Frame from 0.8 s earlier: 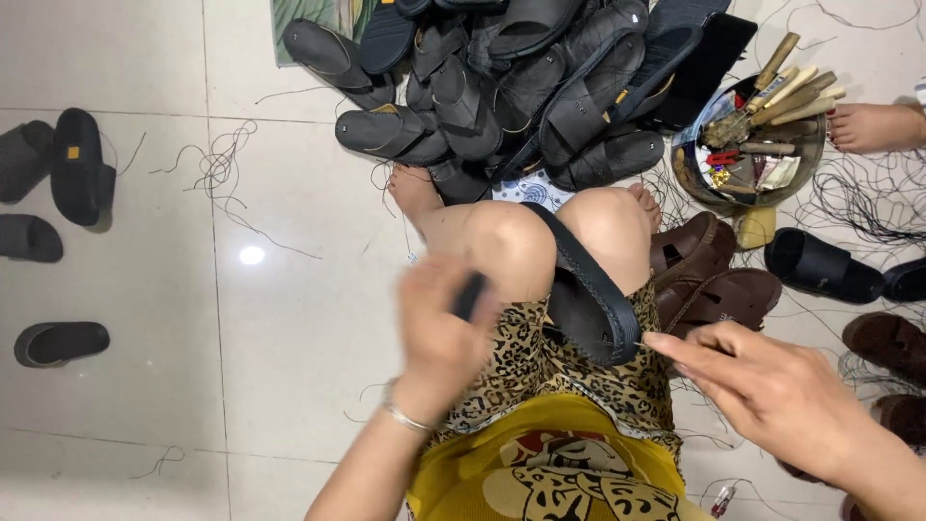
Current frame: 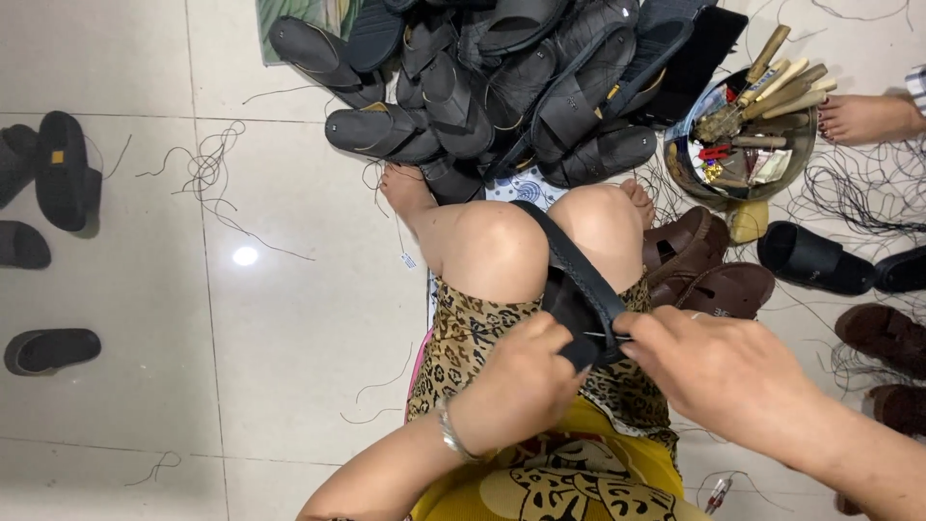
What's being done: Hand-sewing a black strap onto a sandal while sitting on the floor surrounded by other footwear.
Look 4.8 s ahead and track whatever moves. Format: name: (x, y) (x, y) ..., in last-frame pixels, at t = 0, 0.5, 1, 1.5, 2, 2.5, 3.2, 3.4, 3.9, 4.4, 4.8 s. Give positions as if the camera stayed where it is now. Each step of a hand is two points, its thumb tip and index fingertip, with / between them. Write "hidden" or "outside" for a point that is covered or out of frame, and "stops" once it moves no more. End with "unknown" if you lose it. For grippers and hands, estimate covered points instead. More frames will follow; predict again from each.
black sandal with stitched sole: (576, 282) (577, 284) (581, 287) (580, 287) (580, 287) (571, 296) (588, 286) (569, 284) (570, 251) (575, 269) (572, 265)
sewing awl: (622, 337) (664, 351) (690, 410) hidden hidden hidden hidden hidden hidden hidden (647, 367)
black sewing thread: hidden hidden (700, 354) (701, 358) (702, 363) (703, 367) (358, 329) (370, 293) hidden hidden hidden
left hand: (580, 382)/(565, 386) (586, 350)/(584, 345) (564, 317)/(576, 295) (545, 383)/(553, 361) (469, 325)/(465, 332) (583, 349)/(537, 373) (291, 323)/(298, 330) (317, 289)/(286, 279) (419, 302)/(412, 328) (284, 307)/(233, 297) (598, 376)/(576, 288)
right hand: (644, 349)/(635, 322) (709, 387)/(661, 333) (674, 365)/(673, 392) (658, 330)/(656, 343) (788, 277)/(796, 259) (657, 375)/(658, 400) (628, 285)/(630, 257) (576, 294)/(567, 255) (588, 296)/(591, 267) (694, 296)/(710, 230) (650, 385)/(620, 347)

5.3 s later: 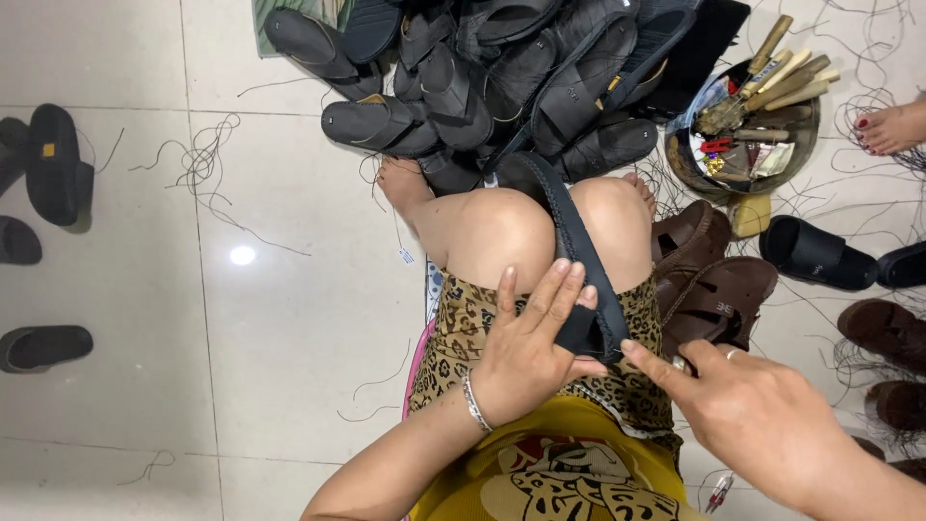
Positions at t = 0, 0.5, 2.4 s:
sewing awl: (663, 365) (626, 357) hidden
left hand: (610, 366)/(582, 309) (589, 365)/(574, 351) (501, 367)/(526, 358)
right hand: (698, 396)/(638, 346) (629, 368)/(631, 343) (728, 309)/(732, 261)

